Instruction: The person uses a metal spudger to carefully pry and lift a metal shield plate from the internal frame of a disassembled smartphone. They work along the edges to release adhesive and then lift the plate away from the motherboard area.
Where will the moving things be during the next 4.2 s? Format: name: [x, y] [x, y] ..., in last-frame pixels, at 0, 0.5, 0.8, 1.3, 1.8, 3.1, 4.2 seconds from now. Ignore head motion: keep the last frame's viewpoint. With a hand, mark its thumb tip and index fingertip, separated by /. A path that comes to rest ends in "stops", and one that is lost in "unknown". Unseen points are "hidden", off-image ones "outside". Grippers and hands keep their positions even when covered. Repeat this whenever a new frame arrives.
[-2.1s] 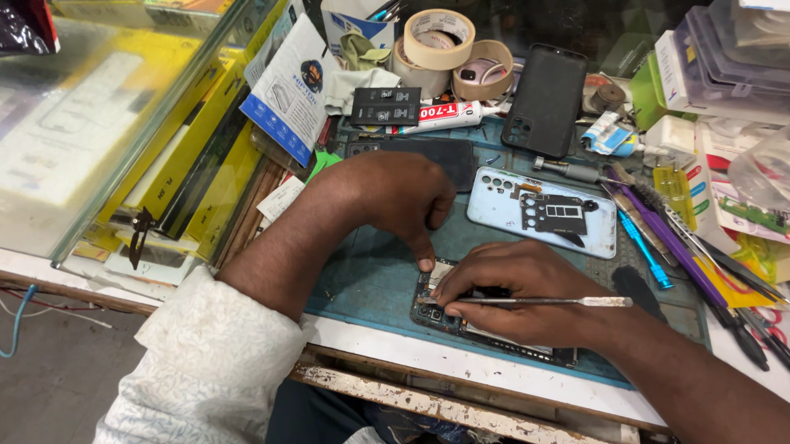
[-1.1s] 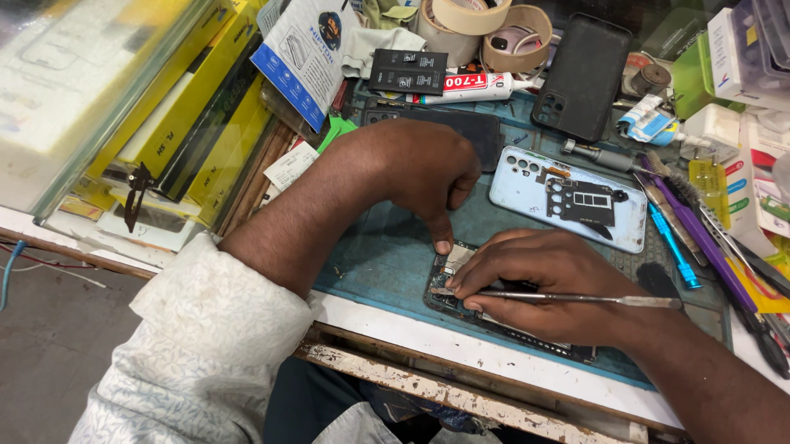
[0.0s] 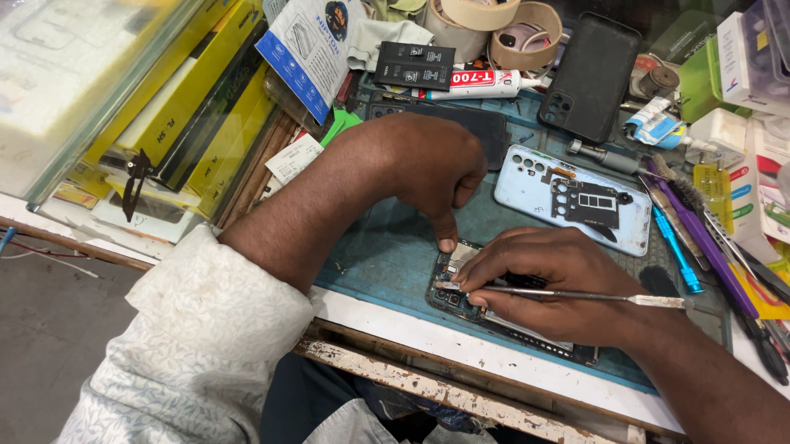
metal spudger: [563, 295] [561, 290] [561, 290] [560, 291] [561, 292] [563, 292] [612, 269]
right hand: [481, 305]/[471, 292] [480, 301]/[469, 290] [480, 301]/[469, 290] [481, 301]/[470, 289] [479, 304]/[468, 292] [480, 302]/[470, 290] [513, 257]/[496, 253]

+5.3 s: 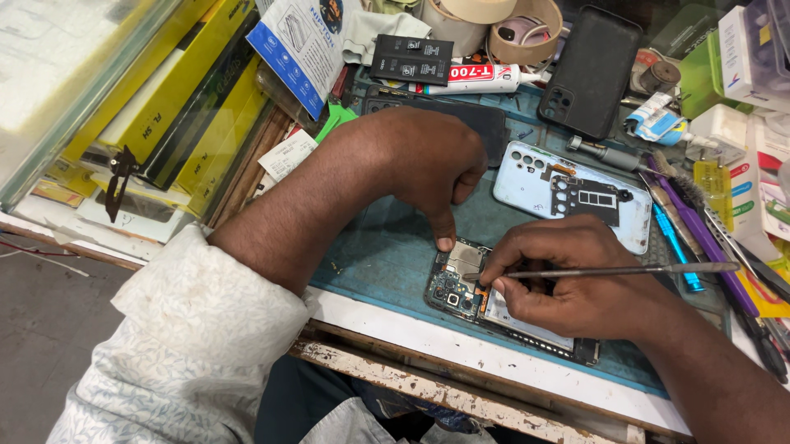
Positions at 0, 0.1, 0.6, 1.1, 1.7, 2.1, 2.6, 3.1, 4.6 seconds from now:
right hand: [504, 291]/[493, 279] [502, 291]/[492, 279] [500, 292]/[490, 280] [498, 290]/[490, 278] [499, 290]/[491, 278] [498, 289]/[489, 277] [499, 288]/[490, 276] [500, 284]/[493, 272] [496, 278]/[490, 263]

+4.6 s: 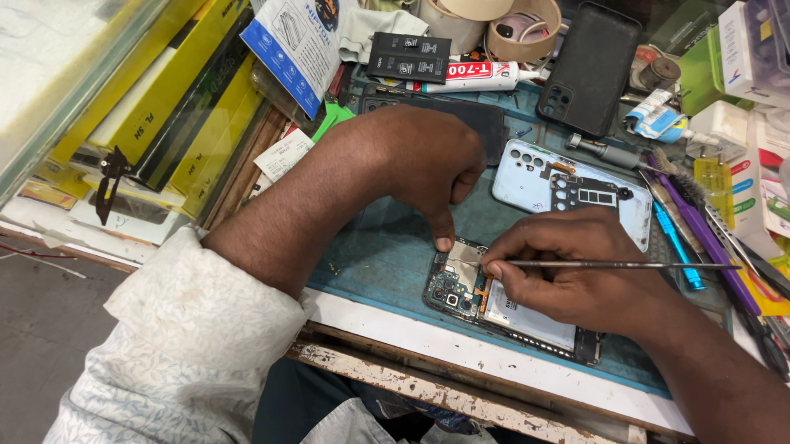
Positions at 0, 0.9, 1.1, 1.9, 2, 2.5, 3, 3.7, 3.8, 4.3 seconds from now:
metal spudger: [601, 264] [601, 264] [611, 266] [606, 269] [601, 271] [604, 277] [601, 277] [606, 278] [603, 279] [599, 280]

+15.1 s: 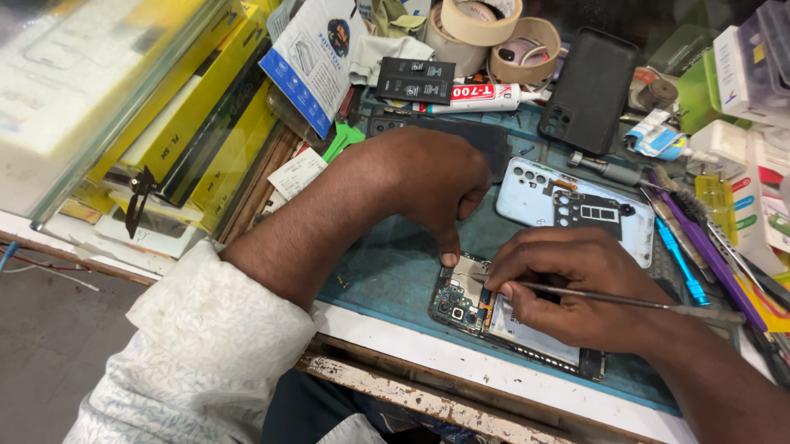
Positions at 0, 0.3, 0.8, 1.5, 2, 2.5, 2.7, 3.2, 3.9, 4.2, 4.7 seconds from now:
metal spudger: [609, 297] [614, 296] [595, 291] [592, 294] [605, 282] [601, 279] [600, 278] [598, 274] [606, 276] stops
right hand: [505, 296]/[492, 286] [509, 294]/[494, 282] [505, 288]/[485, 276] [501, 291]/[482, 277] [515, 281]/[503, 265] [514, 276]/[500, 263] [513, 274]/[499, 260] [512, 271]/[499, 258] [514, 274]/[504, 262] stops

